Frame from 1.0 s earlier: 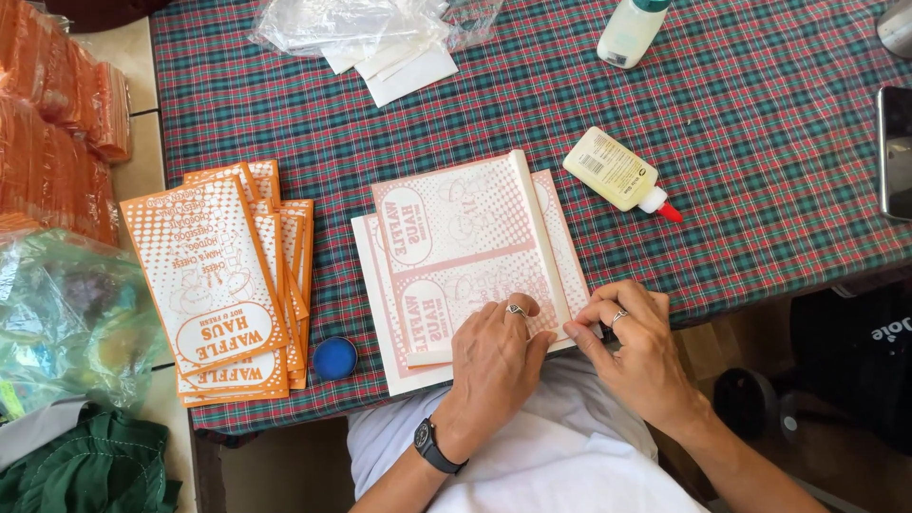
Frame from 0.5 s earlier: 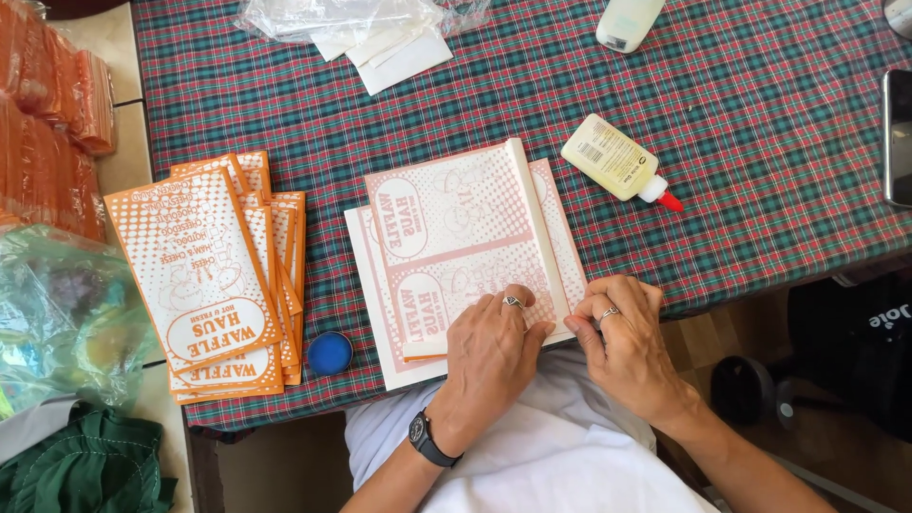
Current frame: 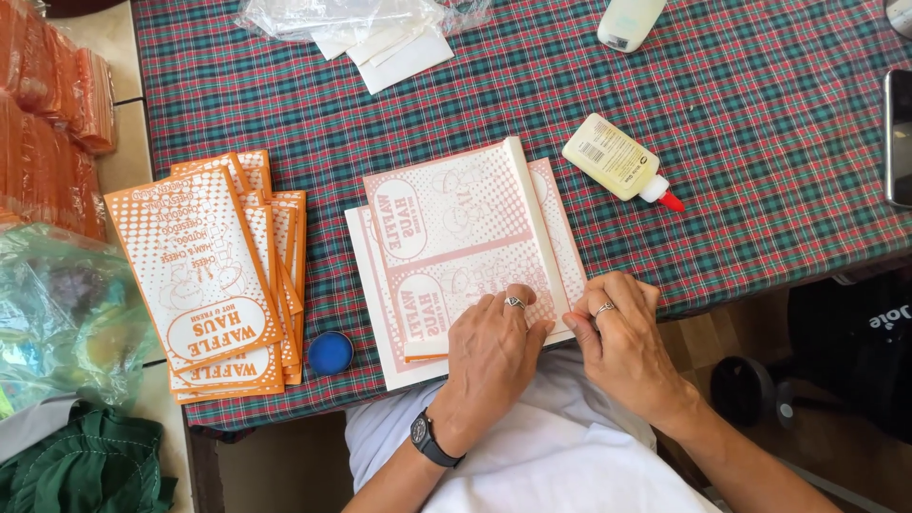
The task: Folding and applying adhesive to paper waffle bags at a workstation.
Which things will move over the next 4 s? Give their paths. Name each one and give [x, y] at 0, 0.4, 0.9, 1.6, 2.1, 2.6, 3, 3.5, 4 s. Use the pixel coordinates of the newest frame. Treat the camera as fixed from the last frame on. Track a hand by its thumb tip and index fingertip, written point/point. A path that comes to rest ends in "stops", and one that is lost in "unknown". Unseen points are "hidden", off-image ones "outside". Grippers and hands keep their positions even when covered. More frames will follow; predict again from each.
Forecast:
left hand: [547, 316]/[529, 305] [544, 319]/[532, 302] [543, 315]/[528, 304] [451, 357]/[435, 358] [421, 357]/[410, 370] [421, 354]/[409, 375] [390, 379]/[428, 362] [452, 388]/[469, 361] [363, 369]/[348, 342]
right hand: [568, 313]/[585, 323] [603, 350]/[584, 345] [597, 348]/[579, 359] [530, 377]/[516, 347] [525, 372]/[513, 345] [540, 357]/[514, 344] [541, 358]/[517, 344] [537, 365]/[507, 349] [535, 362]/[509, 352]

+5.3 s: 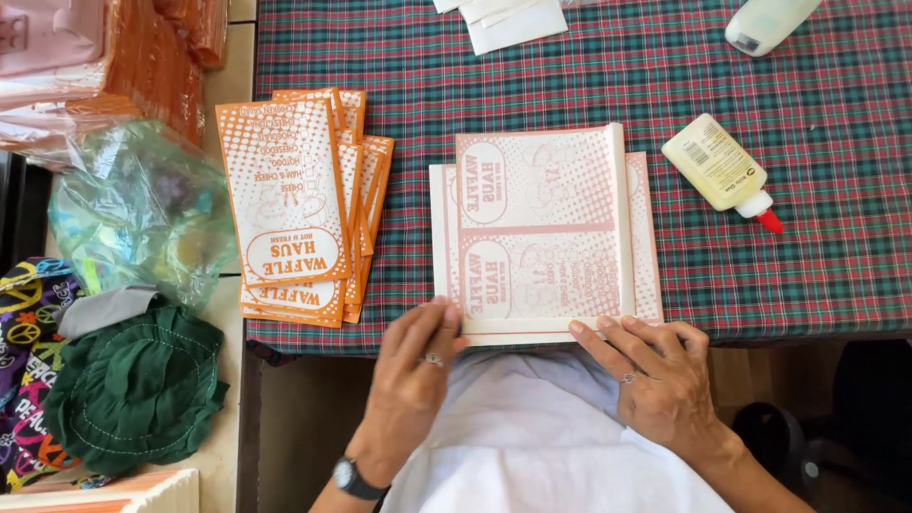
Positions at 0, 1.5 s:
left hand: [459, 336]/[452, 307] [536, 341]/[526, 306]
right hand: [629, 347]/[579, 330] [622, 342]/[610, 318]

